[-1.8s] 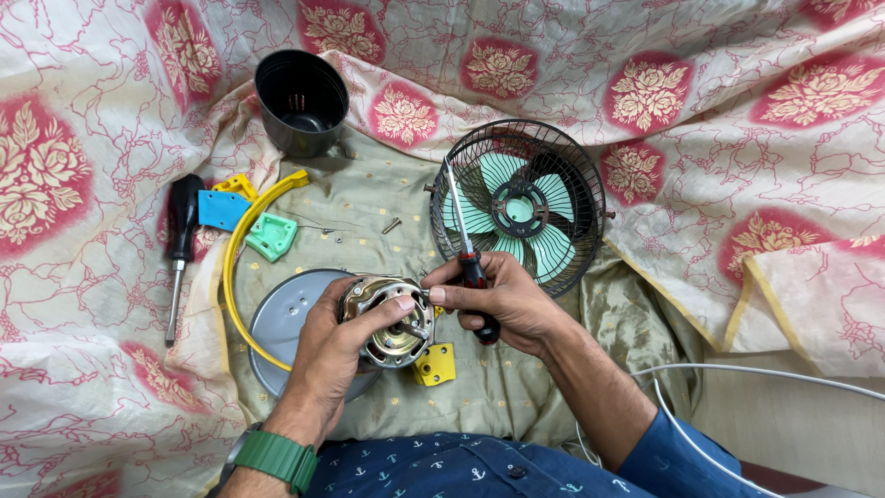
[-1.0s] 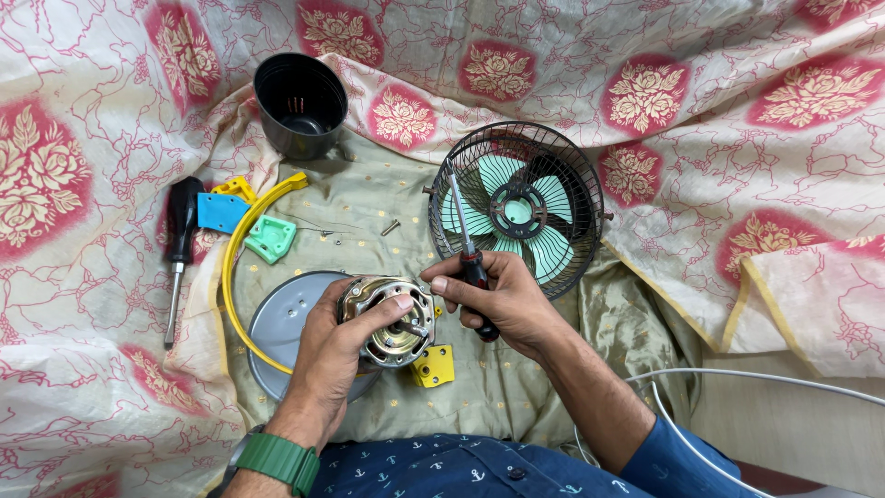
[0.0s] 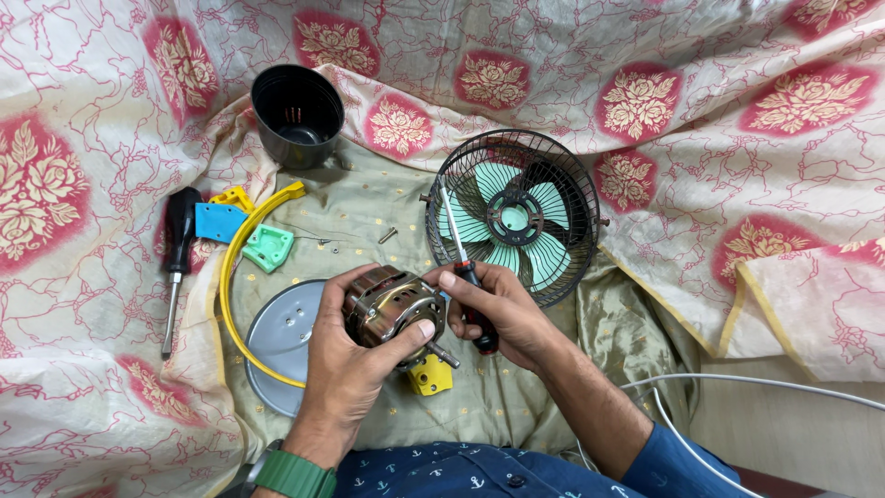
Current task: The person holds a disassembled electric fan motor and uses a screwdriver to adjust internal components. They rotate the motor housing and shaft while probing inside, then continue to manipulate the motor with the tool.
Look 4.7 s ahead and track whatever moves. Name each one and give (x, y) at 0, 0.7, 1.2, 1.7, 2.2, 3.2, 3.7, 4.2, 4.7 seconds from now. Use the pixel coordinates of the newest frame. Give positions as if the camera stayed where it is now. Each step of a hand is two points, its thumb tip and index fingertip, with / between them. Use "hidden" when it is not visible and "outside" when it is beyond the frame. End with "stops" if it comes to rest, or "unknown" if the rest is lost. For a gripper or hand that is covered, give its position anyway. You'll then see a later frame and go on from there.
metal fan motor: (393, 314) (387, 306) (387, 313) (382, 292) (428, 288) (436, 287) (418, 275) (273, 294) (284, 303)
screwdriver with black and red handle: (465, 270) (452, 277) (459, 268) (453, 289) (475, 274) (495, 267) (509, 263) (463, 282) (362, 266)
left hand: (429, 328)/(379, 273) (420, 323)/(365, 271) (424, 325)/(366, 277) (420, 292)/(343, 266) (388, 265)/(393, 267) (478, 309)/(415, 258) (462, 294)/(383, 250) (294, 281)/(281, 272) (302, 289)/(301, 287)
right hand: (446, 277)/(429, 285) (432, 274)/(425, 293) (427, 285)/(427, 290) (436, 273)/(422, 296) (435, 314)/(448, 267) (483, 267)/(465, 267) (473, 268)/(466, 273) (444, 298)/(442, 299) (374, 286)/(362, 264)

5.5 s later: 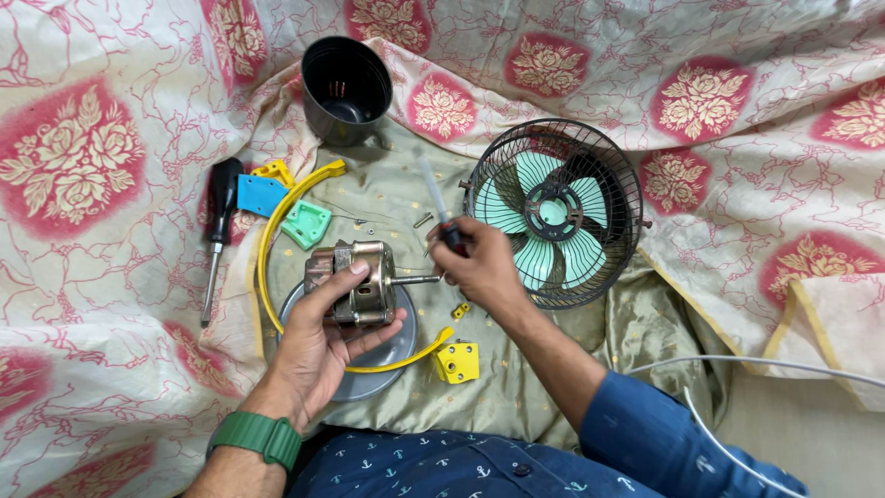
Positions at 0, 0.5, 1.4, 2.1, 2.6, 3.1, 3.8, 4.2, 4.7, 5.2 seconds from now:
metal fan motor: (353, 284) (396, 288) (405, 281) (390, 285) (433, 283) (434, 302) (390, 286) (371, 287) (379, 287) (412, 303)
screwdriver with black and red handle: (448, 230) (480, 242) (487, 249) (462, 265) (482, 265) (475, 265) (446, 217) (388, 222) (420, 214) (465, 236)
left hand: (356, 268)/(371, 271) (418, 286)/(406, 273) (440, 290)/(386, 266) (441, 296)/(352, 271) (416, 292)/(387, 288) (442, 287)/(434, 258) (389, 270)/(377, 250) (368, 269)/(353, 251) (388, 272)/(364, 251) (431, 292)/(395, 266)
right hand: (430, 248)/(431, 242) (447, 258)/(448, 253) (455, 266)/(457, 263) (438, 301)/(435, 273) (451, 297)/(458, 250) (460, 310)/(445, 256) (421, 225)/(424, 235) (380, 238)/(380, 226) (391, 226)/(392, 226) (430, 256)/(426, 255)

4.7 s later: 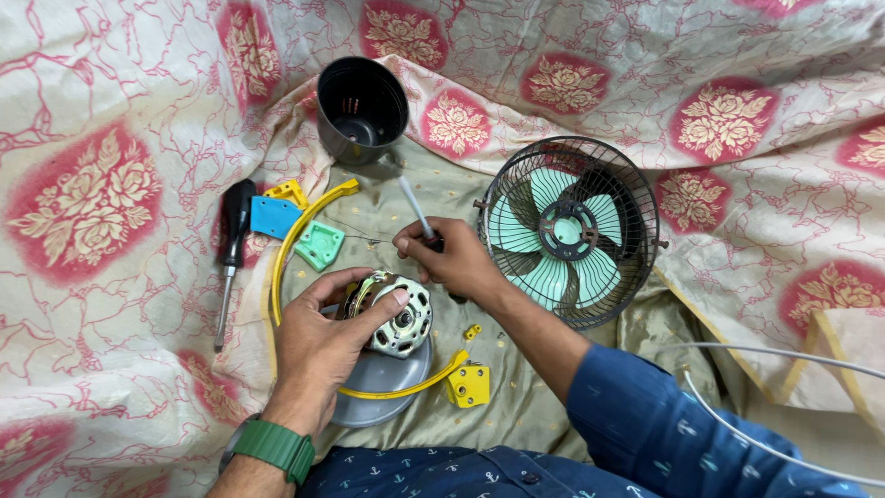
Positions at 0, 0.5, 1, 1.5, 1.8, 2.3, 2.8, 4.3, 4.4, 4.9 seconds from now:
metal fan motor: (390, 313) (423, 329) (442, 348) (451, 352) (454, 352) (459, 349) stops
screwdriver with black and red handle: (429, 235) (476, 261) (485, 276) (487, 276) (492, 276) (507, 289) (508, 288) (534, 277) stops
left hand: (400, 299)/(374, 275) (443, 319)/(406, 290) (459, 334)/(435, 310) (467, 332)/(444, 316) (472, 328)/(446, 314) (474, 323)/(452, 311) (477, 323)/(448, 308) (477, 322)/(458, 309) stops
right hand: (400, 247)/(400, 247) (442, 282)/(437, 280) (455, 306)/(453, 303) (459, 308)/(458, 306) (466, 305)/(459, 302) (497, 320)/(458, 302) (498, 320)/(460, 298) (501, 279)/(471, 291) (504, 266)/(484, 286) (494, 271)/(480, 299)

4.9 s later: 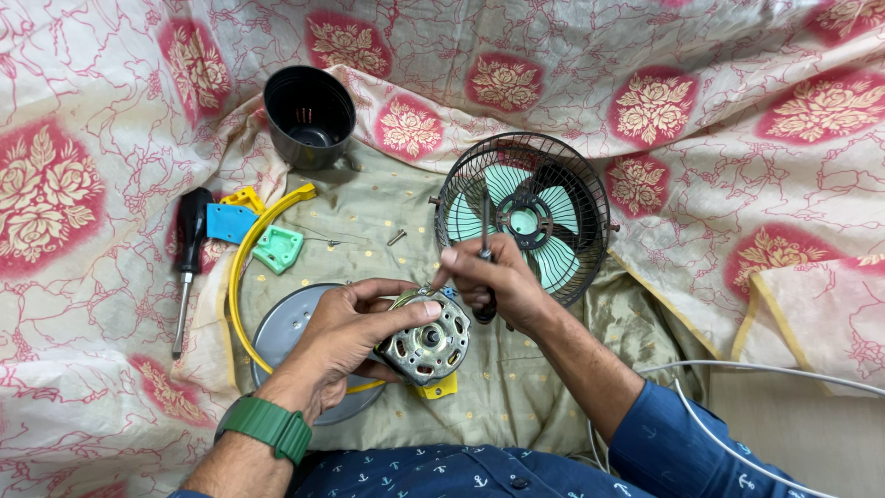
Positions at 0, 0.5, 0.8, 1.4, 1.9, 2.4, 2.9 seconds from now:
metal fan motor: (423, 335) (423, 334) (422, 336) (422, 337) (419, 332) (417, 322) (408, 279)
screwdriver with black and red handle: (485, 256) (475, 268) (477, 267) (472, 268) (475, 268) (460, 300) (470, 290)
left hand: (432, 305)/(416, 300) (430, 309)/(418, 297) (431, 311)/(419, 297) (430, 314)/(419, 297) (428, 312)/(417, 292) (401, 296)/(420, 270) (401, 260)/(382, 228)
right hand: (445, 254)/(435, 283) (440, 272)/(420, 290) (442, 270)/(428, 291) (436, 266)/(421, 292) (441, 256)/(431, 280) (456, 270)/(433, 306) (442, 267)/(426, 245)

